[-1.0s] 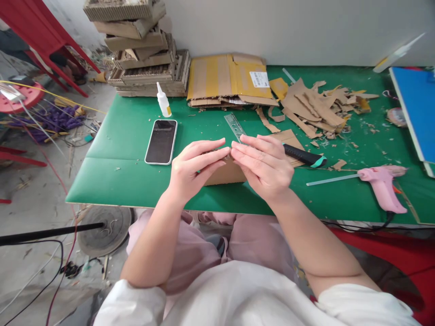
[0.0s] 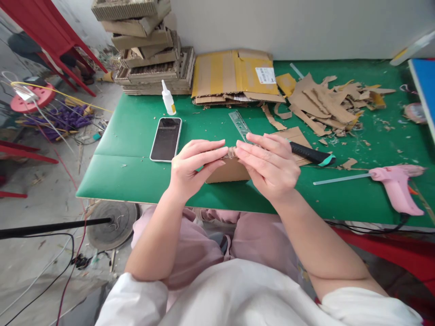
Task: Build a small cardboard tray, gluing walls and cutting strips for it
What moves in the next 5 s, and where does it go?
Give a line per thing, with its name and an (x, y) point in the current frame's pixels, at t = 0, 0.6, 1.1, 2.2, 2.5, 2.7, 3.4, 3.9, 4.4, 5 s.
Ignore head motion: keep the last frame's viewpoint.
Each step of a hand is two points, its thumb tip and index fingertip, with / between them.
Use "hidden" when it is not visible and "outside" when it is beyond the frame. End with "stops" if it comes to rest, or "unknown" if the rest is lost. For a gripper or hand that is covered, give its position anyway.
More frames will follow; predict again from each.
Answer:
left hand: (222, 162)/(232, 152) (226, 167)/(232, 143) (219, 165)/(218, 138) (191, 152)/(182, 136) (199, 162)/(196, 137) (222, 168)/(228, 148) (223, 171)/(228, 151) (217, 160)/(228, 152) (216, 159)/(228, 154) (212, 160)/(228, 153)

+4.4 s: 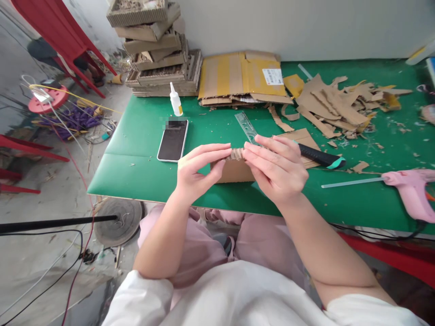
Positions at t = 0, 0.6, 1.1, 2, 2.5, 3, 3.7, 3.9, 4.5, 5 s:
left hand: (223, 159)/(236, 154) (220, 160)/(236, 154) (220, 161)/(236, 152) (218, 160)/(233, 152) (222, 162)/(226, 160) (214, 160)/(218, 159) (224, 162)/(225, 163) (205, 157)/(208, 156) (194, 138)/(193, 131) (233, 169)/(239, 142)

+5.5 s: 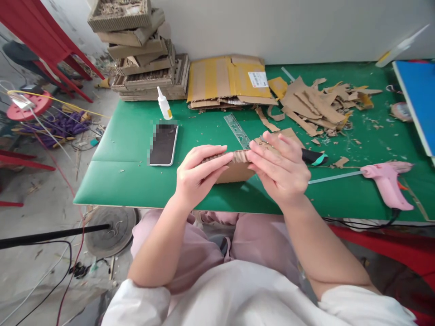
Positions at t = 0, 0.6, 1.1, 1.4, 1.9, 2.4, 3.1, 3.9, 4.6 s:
left hand: (224, 166)/(236, 158) (226, 162)/(236, 157) (224, 170)/(236, 149) (226, 167)/(235, 151) (229, 169)/(230, 158) (229, 168)/(232, 169) (228, 165)/(228, 158) (182, 148)/(188, 155) (195, 145)/(197, 128)

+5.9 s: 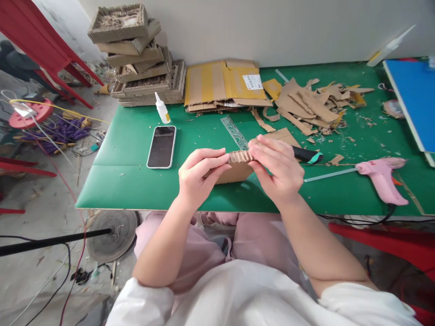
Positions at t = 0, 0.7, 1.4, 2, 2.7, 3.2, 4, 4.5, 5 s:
small cardboard tray: (230, 168) (233, 170) (228, 174) (227, 178) (223, 176) (222, 174) (223, 176) (227, 175) (248, 178)
left hand: (228, 164)/(231, 161) (229, 166)/(231, 161) (225, 167)/(227, 159) (224, 175)/(224, 160) (217, 202)/(217, 188) (217, 200)/(218, 191) (200, 199)/(208, 196) (205, 208)/(194, 202) (216, 224)/(208, 209)
right hand: (249, 162)/(245, 154) (252, 162)/(244, 156) (246, 166)/(239, 156) (236, 168)/(233, 154) (237, 200)/(231, 188) (240, 197)/(237, 193) (246, 197)/(239, 193) (256, 207)/(256, 194) (269, 207)/(270, 192)

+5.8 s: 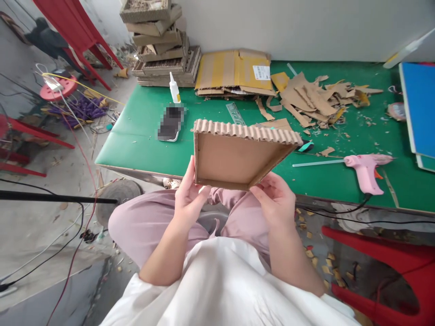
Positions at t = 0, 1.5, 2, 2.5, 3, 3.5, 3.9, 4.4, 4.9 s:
small cardboard tray: (239, 156) (232, 203) (231, 205) (232, 206) (230, 206) (228, 204) (230, 204) (233, 196) (234, 193)
left hand: (210, 185)/(192, 155) (200, 181)/(204, 164) (200, 179)/(206, 170) (203, 180)/(206, 163) (196, 181)/(201, 162) (200, 181)/(205, 163) (199, 180)/(205, 164) (195, 175)/(198, 165) (205, 177)/(200, 162)
right hand: (249, 185)/(256, 172) (252, 202)/(255, 174) (248, 205)/(251, 176) (247, 204)/(250, 175) (245, 205)/(248, 175) (240, 208)/(244, 176) (243, 206)/(248, 175) (257, 195)/(265, 170) (251, 200)/(269, 173)

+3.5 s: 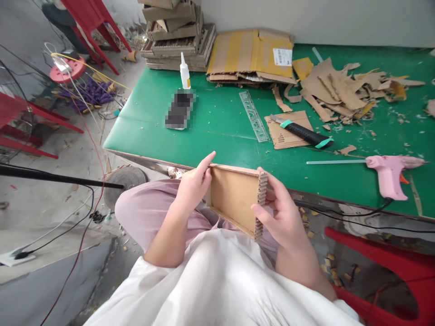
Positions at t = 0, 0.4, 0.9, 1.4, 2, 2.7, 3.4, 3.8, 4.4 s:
small cardboard tray: (235, 197) (237, 197) (241, 189) (242, 186) (234, 190) (231, 188) (232, 186) (232, 185) (237, 183)
left hand: (207, 172)/(213, 154) (206, 171)/(213, 154) (202, 165)/(206, 155) (212, 169)/(208, 152) (208, 165)/(204, 148) (203, 165)/(205, 151) (200, 162)/(200, 151) (203, 163)/(202, 153) (211, 169)/(214, 159)
right hand: (249, 202)/(255, 170) (252, 201)/(260, 169) (267, 190)/(278, 164) (260, 195)/(284, 168) (247, 201)/(269, 175) (246, 195)/(263, 169) (251, 188)/(266, 164) (255, 186)/(263, 165) (258, 184)/(268, 164)

